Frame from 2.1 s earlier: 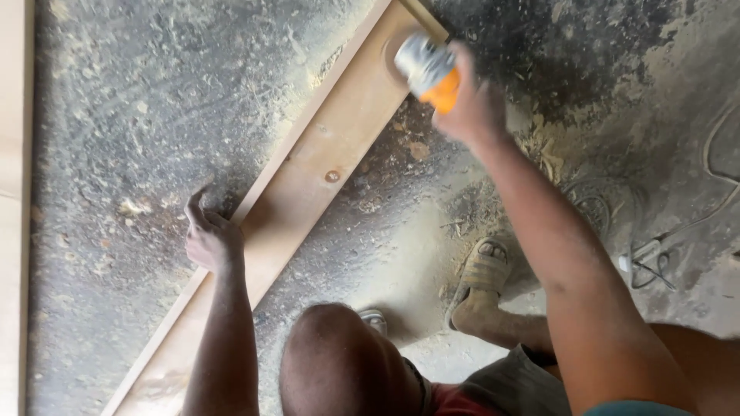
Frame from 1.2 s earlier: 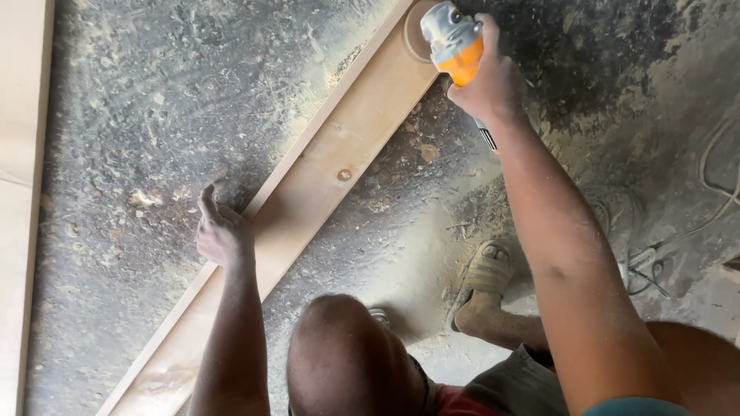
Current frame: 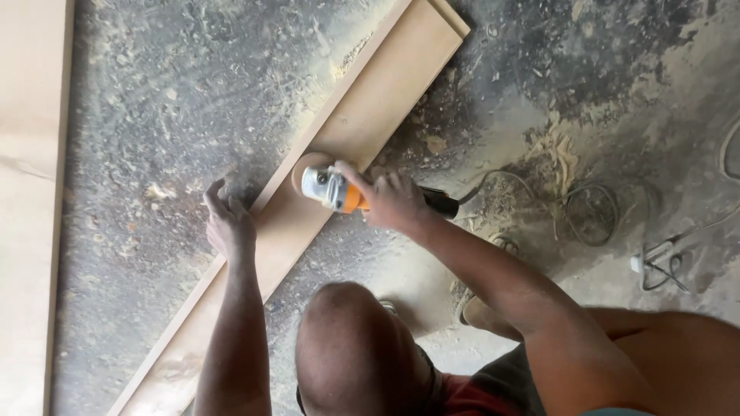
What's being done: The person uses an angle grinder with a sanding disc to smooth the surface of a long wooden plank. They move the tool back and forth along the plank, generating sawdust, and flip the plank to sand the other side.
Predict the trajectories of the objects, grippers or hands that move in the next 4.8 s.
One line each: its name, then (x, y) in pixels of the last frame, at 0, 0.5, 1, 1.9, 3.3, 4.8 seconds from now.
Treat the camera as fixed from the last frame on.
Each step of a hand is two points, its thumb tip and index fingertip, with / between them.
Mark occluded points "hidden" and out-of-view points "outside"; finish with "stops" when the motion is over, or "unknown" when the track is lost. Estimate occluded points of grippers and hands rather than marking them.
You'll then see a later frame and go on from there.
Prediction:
orange and grey angle grinder: (358, 194) (455, 91) (444, 95) (441, 104) (337, 250) (353, 278)
long wooden plank with raised edge: (279, 237) (280, 237) (278, 230) (287, 226) (258, 241) (401, 56)
left hand: (227, 201)/(220, 183) (226, 205)/(221, 183) (225, 198)/(215, 178) (232, 198)/(230, 179) (199, 206)/(189, 196) (272, 202)/(276, 198)
right hand: (365, 215)/(340, 161) (457, 117)/(470, 50) (448, 110)/(453, 49) (445, 126)/(450, 68) (345, 257)/(320, 216) (356, 286)/(336, 262)

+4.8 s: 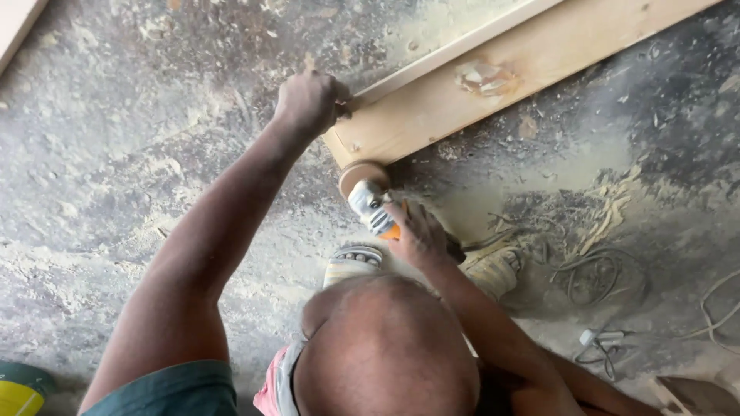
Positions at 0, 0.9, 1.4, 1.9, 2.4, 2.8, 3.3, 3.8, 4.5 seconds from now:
orange and grey angle grinder: (393, 225) (494, 186) (495, 178) (379, 199) (533, 146) (432, 182) (631, 118) (378, 190) (613, 114)
long wooden plank with raised edge: (613, 17) (564, 51) (551, 30) (441, 75) (432, 68) (427, 72) (403, 72) (340, 107) (338, 106)
left hand: (340, 101)/(347, 98) (339, 103)/(328, 108) (337, 113)/(338, 94) (272, 88)/(270, 59) (279, 91)/(284, 68) (278, 104)/(282, 80) (248, 96)/(252, 85) (323, 55)/(322, 37) (325, 54)/(328, 43)
right hand: (388, 233)/(388, 202) (484, 176)/(512, 159) (484, 187)/(511, 156) (377, 210)/(362, 185) (510, 147)/(552, 116) (420, 190)/(430, 163) (613, 117)/(684, 81) (373, 205)/(369, 173) (591, 116)/(653, 87)

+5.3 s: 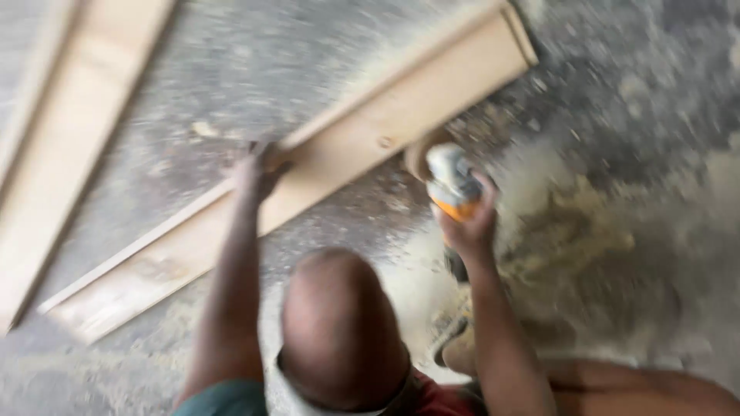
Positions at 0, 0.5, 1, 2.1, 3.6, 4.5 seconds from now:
orange and grey angle grinder: (456, 202) (551, 249) (554, 273) (550, 252) (425, 227) (217, 279)
long wooden plank with raised edge: (295, 179) (228, 209) (198, 214) (362, 127) (398, 45) (400, 54)
left hand: (296, 160)/(276, 138) (227, 172)/(224, 163) (212, 210)/(194, 185) (355, 125)/(364, 91) (244, 239)/(227, 226) (242, 219)/(232, 219)
right hand: (435, 210)/(471, 175) (546, 242)/(599, 222) (544, 267)/(605, 257) (546, 243)/(609, 233) (411, 226)/(449, 167) (225, 291)/(197, 241)

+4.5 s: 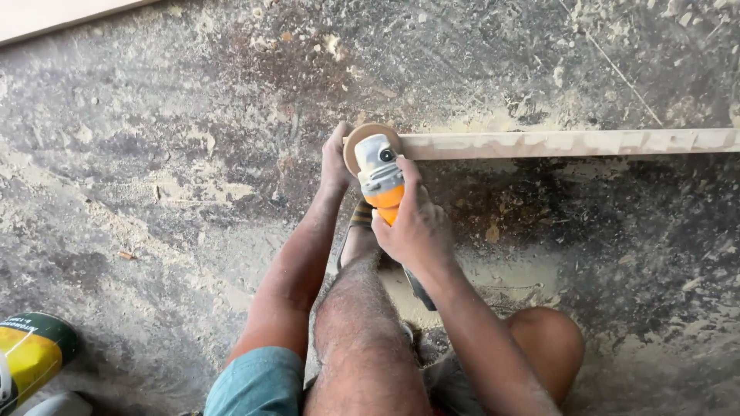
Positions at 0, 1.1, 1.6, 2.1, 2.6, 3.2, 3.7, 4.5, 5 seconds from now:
orange and grey angle grinder: (387, 202) (427, 199) (502, 206) (567, 207) (575, 210) (645, 284) (563, 256) (505, 214) (457, 208)
long wooden plank with raised edge: (613, 142) (608, 143) (624, 145) (608, 147) (597, 145) (637, 152) (547, 144) (534, 150) (540, 153)
left hand: (366, 148)/(356, 141) (368, 148)/(362, 138) (375, 145)/(363, 138) (368, 144)/(363, 139) (366, 149)/(357, 146) (412, 210)/(383, 115) (353, 176)/(363, 159) (326, 177)/(325, 155) (322, 181)/(322, 159)
right hand: (383, 216)/(402, 160) (415, 209)/(453, 155) (494, 217)/(530, 169) (540, 213)/(614, 174) (563, 222)/(612, 174) (628, 272)/(707, 263) (539, 256)/(607, 228) (497, 224)/(533, 177) (452, 219)/(489, 171)

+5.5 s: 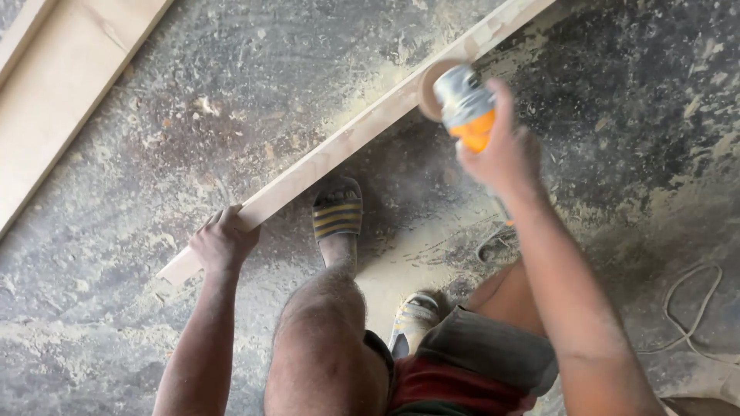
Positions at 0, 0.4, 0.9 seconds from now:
orange and grey angle grinder: (473, 128) (401, 155) (430, 136)
right hand: (469, 139)/(491, 79) (404, 168)/(415, 105) (432, 152)/(444, 92)

